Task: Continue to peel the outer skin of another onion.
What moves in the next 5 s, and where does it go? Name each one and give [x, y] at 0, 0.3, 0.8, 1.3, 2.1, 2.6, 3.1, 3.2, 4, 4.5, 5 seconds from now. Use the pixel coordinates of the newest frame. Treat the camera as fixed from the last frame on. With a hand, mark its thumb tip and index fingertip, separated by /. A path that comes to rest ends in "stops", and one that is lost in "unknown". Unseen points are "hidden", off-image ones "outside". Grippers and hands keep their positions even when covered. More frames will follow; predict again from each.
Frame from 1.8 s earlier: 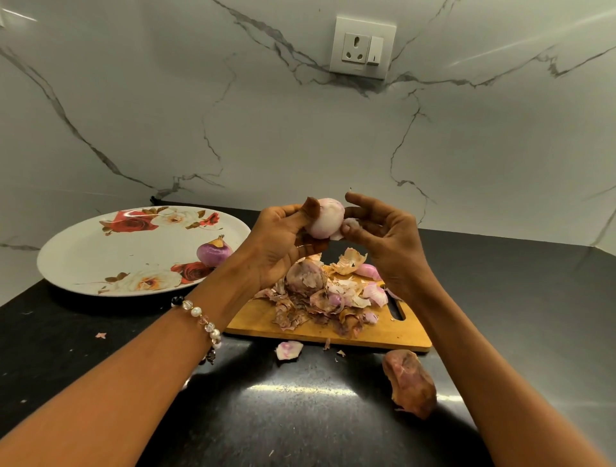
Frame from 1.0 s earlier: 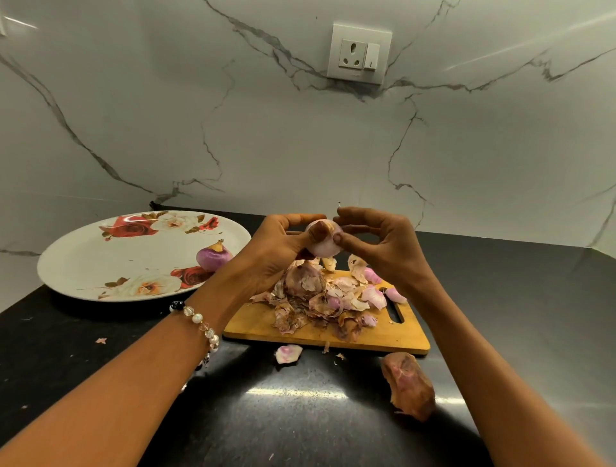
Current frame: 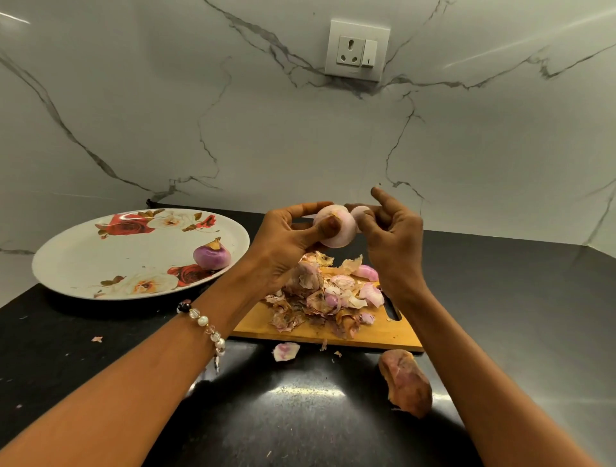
pale pink onion: [335, 225] [329, 228] [331, 233] [325, 220] [325, 239] [327, 234] [325, 230] [322, 230] [331, 224] [323, 230] [327, 227]
curved pale onion peel: hidden hidden hidden hidden hidden hidden [349, 225] [346, 225] [353, 215] [344, 221] [370, 218]
left hand: [335, 227]/[332, 208] [324, 224]/[328, 211] [335, 233]/[335, 221] [323, 226]/[326, 210] [337, 256]/[331, 210] [336, 249]/[326, 210] [326, 241]/[326, 206] [321, 240]/[324, 206] [331, 229]/[330, 213] [329, 240]/[327, 212] [323, 238]/[327, 202]
right hand: [356, 213]/[374, 187] [351, 220]/[350, 205] [347, 230]/[354, 206] [353, 226]/[349, 207] [336, 239]/[336, 215] [342, 228]/[349, 195] [352, 218]/[357, 198] [354, 219]/[354, 199] [345, 222]/[360, 210] [341, 219]/[348, 185] [365, 215]/[364, 195]

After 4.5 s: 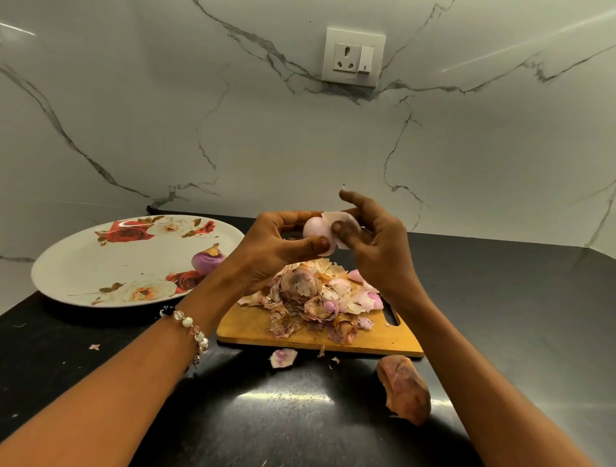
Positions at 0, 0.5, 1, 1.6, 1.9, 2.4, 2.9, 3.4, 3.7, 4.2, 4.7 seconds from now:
pale pink onion: [320, 235] [324, 232] [317, 239] [321, 247] [321, 239] [317, 233] [319, 237] [319, 230] [323, 232] [319, 232] [318, 237]
curved pale onion peel: [341, 226] [367, 222] [346, 285] stops
left hand: [326, 245]/[323, 217] [319, 244]/[323, 207] [319, 249]/[314, 209] [319, 257]/[313, 210] [316, 244]/[313, 207] [311, 236]/[309, 203] [310, 238]/[316, 212] [311, 233]/[312, 208] [315, 231]/[318, 214] [307, 226]/[313, 212] [308, 231]/[316, 218]
right hand: [338, 224]/[345, 190] [361, 220]/[361, 199] [331, 239]/[328, 218] [332, 249]/[332, 236] [333, 237]/[333, 234] [328, 241]/[327, 214] [333, 239]/[333, 234] [334, 234]/[344, 213] [333, 231]/[349, 197] [346, 222]/[343, 205] [331, 233]/[340, 196]

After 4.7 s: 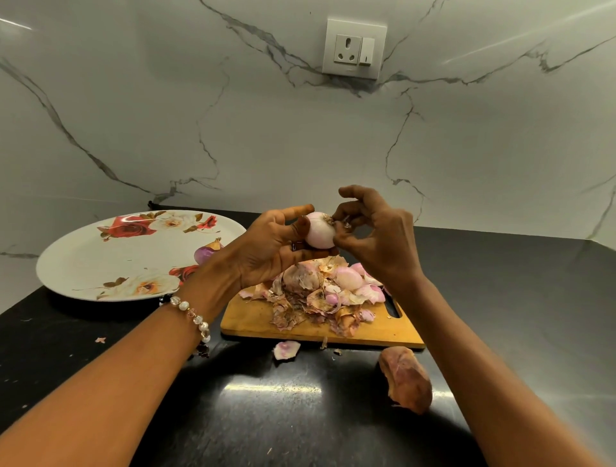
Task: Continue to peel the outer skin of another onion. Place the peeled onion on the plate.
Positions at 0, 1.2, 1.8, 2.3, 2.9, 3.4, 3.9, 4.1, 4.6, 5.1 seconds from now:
pale pink onion: [321, 230] [317, 238] [318, 232] [321, 238] [318, 237] [316, 224] [250, 204] [196, 221] [171, 257] [172, 259]
left hand: [310, 224]/[318, 212] [316, 249]/[309, 200] [315, 242]/[306, 193] [318, 248]/[309, 196] [322, 241]/[304, 195] [315, 225]/[299, 190] [269, 205]/[235, 167] [218, 223]/[172, 180] [192, 258]/[165, 216] [266, 254]/[288, 236]
right hand: [333, 226]/[342, 189] [331, 236]/[331, 229] [333, 232]/[333, 211] [337, 241]/[338, 199] [329, 238]/[328, 206] [363, 225]/[349, 196] [335, 249]/[334, 244] [328, 245]/[345, 246] [332, 258]/[331, 251] [316, 258]/[308, 243]

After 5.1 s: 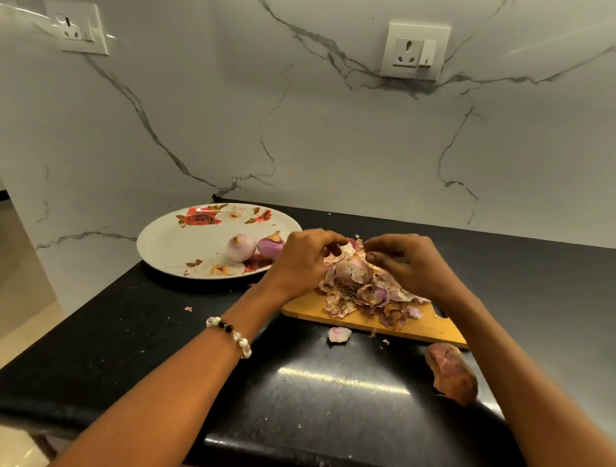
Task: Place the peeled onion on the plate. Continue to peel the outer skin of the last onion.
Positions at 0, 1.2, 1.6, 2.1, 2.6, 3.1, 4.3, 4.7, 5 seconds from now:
brownish-pink onion: [351, 272] [353, 239] [354, 242] [380, 237] [369, 241] [364, 244] [359, 245] [355, 245] [371, 234]
left hand: [324, 248]/[344, 233] [368, 253]/[351, 216] [367, 260]/[346, 200] [356, 243]/[357, 214] [353, 233]/[350, 222] [347, 229]/[346, 223] [343, 228]/[346, 223] [332, 231]/[339, 232] [322, 220]/[336, 222]
right hand: [369, 256]/[362, 241] [389, 247]/[372, 230] [373, 243]/[370, 221] [362, 258]/[376, 219] [353, 265]/[362, 221] [350, 268]/[359, 223] [363, 263]/[358, 227] [362, 263]/[355, 227] [381, 251]/[368, 219]

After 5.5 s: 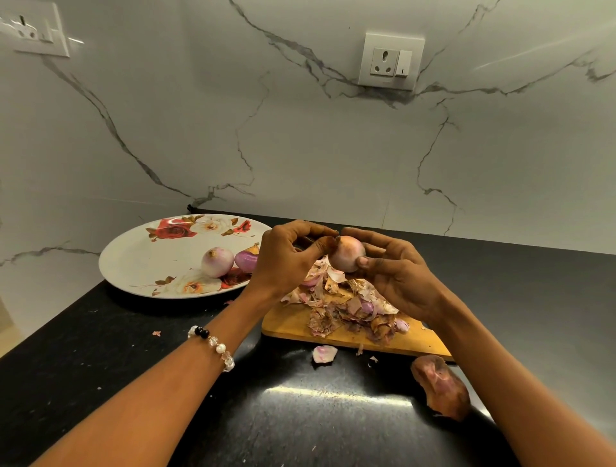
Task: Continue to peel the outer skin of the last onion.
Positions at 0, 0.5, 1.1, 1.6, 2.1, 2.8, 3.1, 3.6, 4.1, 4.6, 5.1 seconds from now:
left hand: [331, 239]/[331, 229] [328, 240]/[327, 232] [322, 242]/[319, 239] [312, 233]/[320, 227] [334, 241]/[326, 237] [329, 242]/[324, 240] [329, 241]/[324, 240] [329, 244]/[328, 224] [325, 247]/[325, 240] [320, 238]/[322, 240] [324, 241]/[325, 224]
right hand: [359, 264]/[343, 236] [353, 267]/[342, 238] [348, 266]/[338, 238] [360, 259]/[346, 231] [342, 269]/[348, 230] [341, 272]/[346, 230] [339, 275]/[343, 233] [343, 273]/[342, 231] [338, 279]/[336, 235] [346, 273]/[344, 229] [356, 262]/[349, 228]

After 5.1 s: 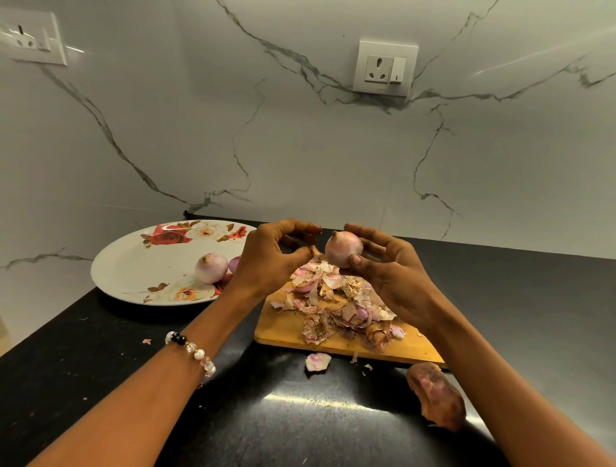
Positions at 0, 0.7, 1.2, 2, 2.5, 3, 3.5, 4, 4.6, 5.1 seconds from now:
brownish-pink onion: [344, 249] [338, 256] [339, 257] [337, 258] [344, 252] [343, 258] [345, 266] [345, 266] [343, 267] [341, 271]
left hand: [318, 246]/[319, 230] [329, 252]/[320, 243] [328, 254]/[323, 249] [325, 250]/[322, 246] [330, 250]/[330, 248] [334, 255]/[331, 232] [332, 261]/[334, 251] [328, 262]/[331, 255] [322, 264]/[332, 256] [327, 261]/[330, 253]
right hand: [351, 268]/[343, 234] [339, 277]/[340, 240] [338, 277]/[339, 241] [336, 277]/[337, 243] [348, 271]/[342, 239] [347, 269]/[333, 238] [338, 280]/[326, 245] [340, 281]/[329, 248] [336, 279]/[330, 248] [337, 284]/[327, 251]

